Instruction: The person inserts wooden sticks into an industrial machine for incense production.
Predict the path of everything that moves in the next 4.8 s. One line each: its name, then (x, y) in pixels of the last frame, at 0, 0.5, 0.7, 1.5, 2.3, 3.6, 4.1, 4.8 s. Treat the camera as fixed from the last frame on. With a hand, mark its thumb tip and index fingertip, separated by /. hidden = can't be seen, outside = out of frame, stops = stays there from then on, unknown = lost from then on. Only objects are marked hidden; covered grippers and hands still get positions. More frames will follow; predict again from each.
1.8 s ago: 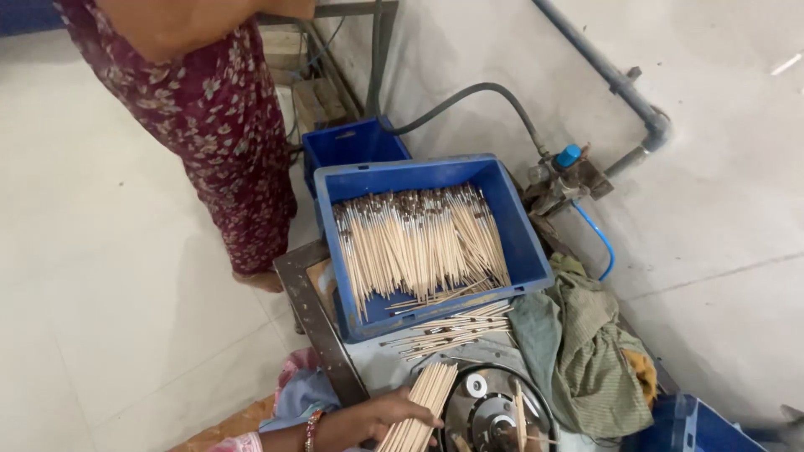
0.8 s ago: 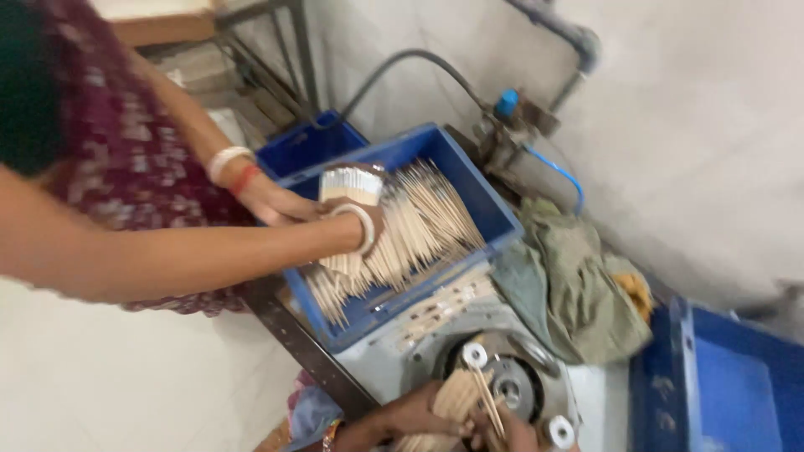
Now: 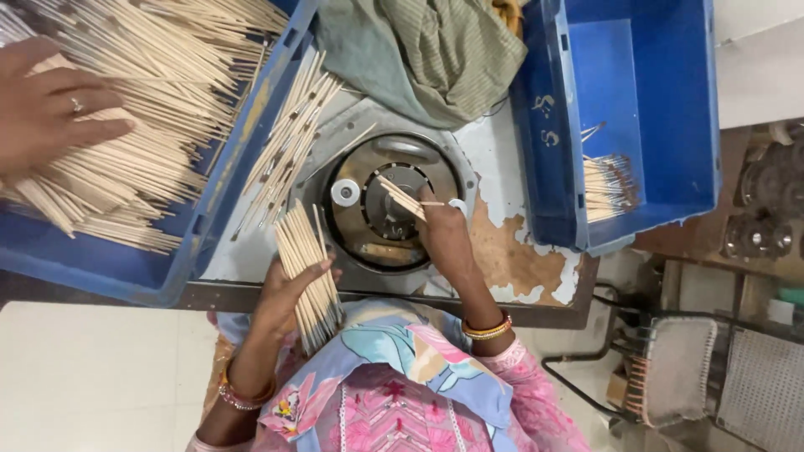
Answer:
large bundle of wooden brush sticks: (308, 276) (335, 271) (347, 275) (329, 275) (246, 256) outside outside outside
small bunch of wooden brush sticks: (407, 201) (425, 203) (415, 205) (513, 212) (585, 160) hidden hidden hidden
left hand: (326, 266)/(320, 251) (353, 273)/(350, 251) (371, 281)/(370, 258) (354, 270)/(349, 259) (276, 244)/(267, 223) outside outside outside
right hand: (421, 213)/(420, 197) (413, 223)/(409, 231) (400, 229)/(401, 237) (499, 222)/(497, 221) (578, 143)/(579, 134) unknown

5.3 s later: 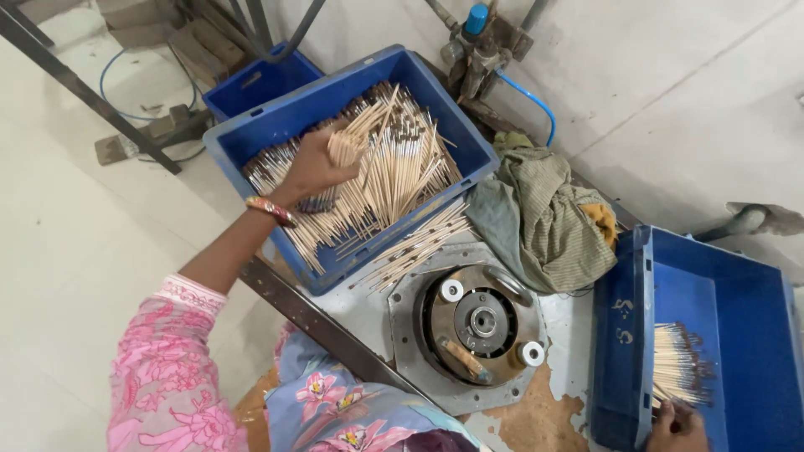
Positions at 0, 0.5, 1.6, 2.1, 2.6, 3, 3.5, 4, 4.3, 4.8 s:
large bundle of wooden brush sticks: (337, 161) (295, 156) (417, 384) (383, 357) (397, 369) (404, 358) (389, 366) (387, 372) (393, 369) (396, 363)
small bunch of wooden brush sticks: hidden hidden hidden (551, 367) (512, 347) (539, 380) (514, 341) (493, 339) (513, 339) (492, 336)
left hand: (361, 171)/(357, 134) (294, 129)/(285, 124) (445, 381)/(455, 360) (401, 312)/(401, 313) (418, 357)/(417, 343) (430, 358)/(432, 326) (413, 353)/(410, 341) (417, 356)/(415, 351) (423, 357)/(422, 344) (426, 357)/(427, 330)
right hand: (669, 401)/(671, 409) (665, 400)/(667, 409) (452, 356)/(468, 338) (588, 367)/(574, 366) (497, 341)/(492, 342) (495, 367)/(492, 366) (490, 345)/(484, 346) (499, 351)/(497, 343) (490, 345)/(486, 344) (501, 360)/(505, 346)

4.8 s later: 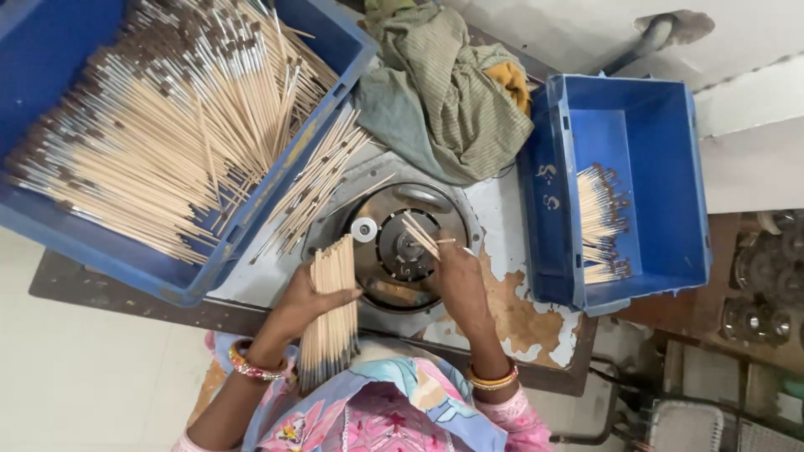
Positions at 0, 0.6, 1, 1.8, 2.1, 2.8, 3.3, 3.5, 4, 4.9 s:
small bunch of wooden brush sticks: (425, 237) (445, 272) (419, 244) (414, 247) (392, 278) (375, 277) (413, 240) (427, 258) (411, 240) (409, 246)
left hand: (360, 293)/(353, 260) (363, 299)/(357, 265) (339, 299)/(336, 287) (342, 304)/(340, 290) (368, 299)/(367, 266) (361, 302)/(356, 273) (336, 295)/(334, 283) (357, 293)/(352, 271) (343, 295)/(342, 281) (340, 299)/(336, 280)
right hand: (440, 259)/(441, 243) (439, 277)/(434, 265) (429, 255)/(427, 245) (423, 255)/(419, 240) (405, 294)/(407, 281) (388, 284)/(389, 279) (429, 256)/(428, 239) (414, 274)/(407, 253) (424, 259)/(426, 239) (421, 252)/(418, 240)

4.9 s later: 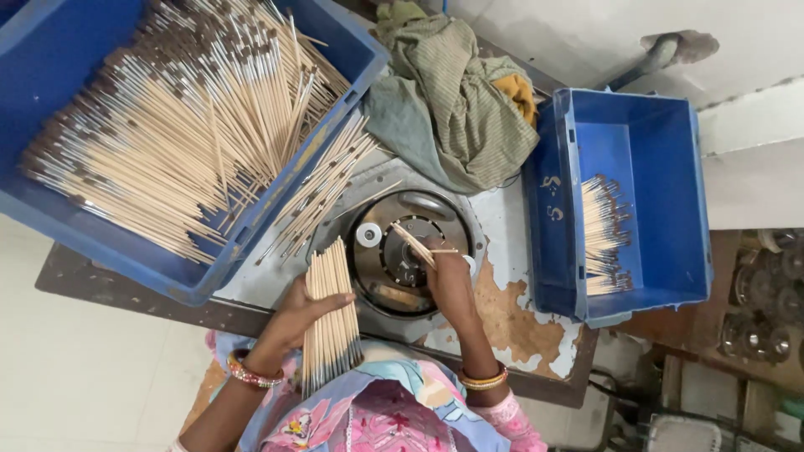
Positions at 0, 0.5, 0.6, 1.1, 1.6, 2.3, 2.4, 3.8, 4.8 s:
large bundle of wooden brush sticks: (329, 316) (345, 314) (339, 317) (351, 306) (332, 314) (330, 316) (330, 318) (340, 309) (335, 312)
small bunch of wooden brush sticks: (417, 247) (432, 239) (424, 243) (403, 284) (421, 239) (416, 238) (417, 244) (428, 240) (423, 240)
left hand: (348, 297)/(344, 279) (378, 292)/(373, 273) (361, 287)/(359, 276) (387, 304)/(389, 255) (349, 297)/(346, 284) (349, 297)/(346, 281) (352, 298)/(347, 280) (358, 280)/(358, 273) (356, 300)/(353, 277)
right hand: (429, 253)/(426, 242) (447, 260)/(450, 254) (441, 258)/(444, 242) (415, 294)/(418, 282) (430, 253)/(430, 232) (431, 258)/(430, 240) (430, 255)/(428, 238) (439, 257)/(439, 234) (430, 254)/(431, 239)

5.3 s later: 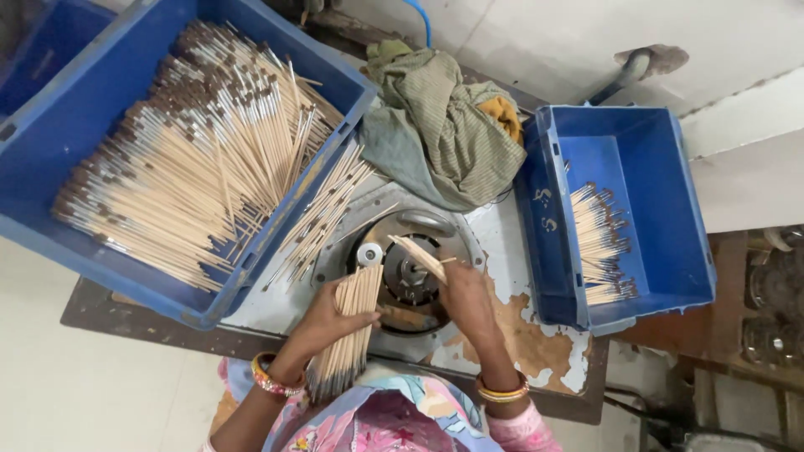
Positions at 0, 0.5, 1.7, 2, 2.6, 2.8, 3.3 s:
large bundle of wooden brush sticks: (345, 331) (341, 329) (339, 333) (335, 333) (340, 337) (331, 339) (343, 324)
small bunch of wooden brush sticks: (422, 259) (392, 299) (415, 269) (421, 262) (415, 270) (410, 267) (418, 264)
left hand: (376, 315)/(376, 289) (376, 321)/(374, 290) (364, 314)/(362, 297) (353, 316)/(348, 297) (365, 329)/(362, 300) (353, 327)/(349, 300) (366, 295)/(360, 284)
right hand: (445, 277)/(445, 266) (395, 304)/(398, 292) (433, 284)/(433, 259) (420, 278)/(420, 261) (428, 280)/(427, 263) (420, 277)/(420, 266) (435, 278)/(440, 260)

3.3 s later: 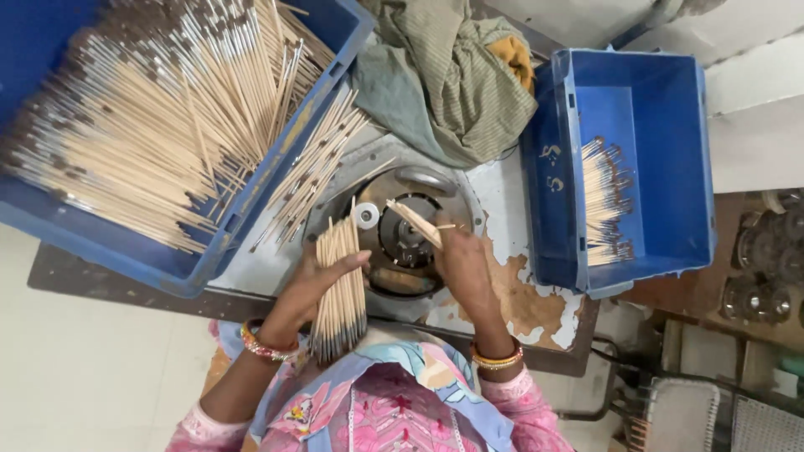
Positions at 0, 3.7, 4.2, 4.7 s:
small bunch of wooden brush sticks: (418, 225) hidden hidden (369, 240)

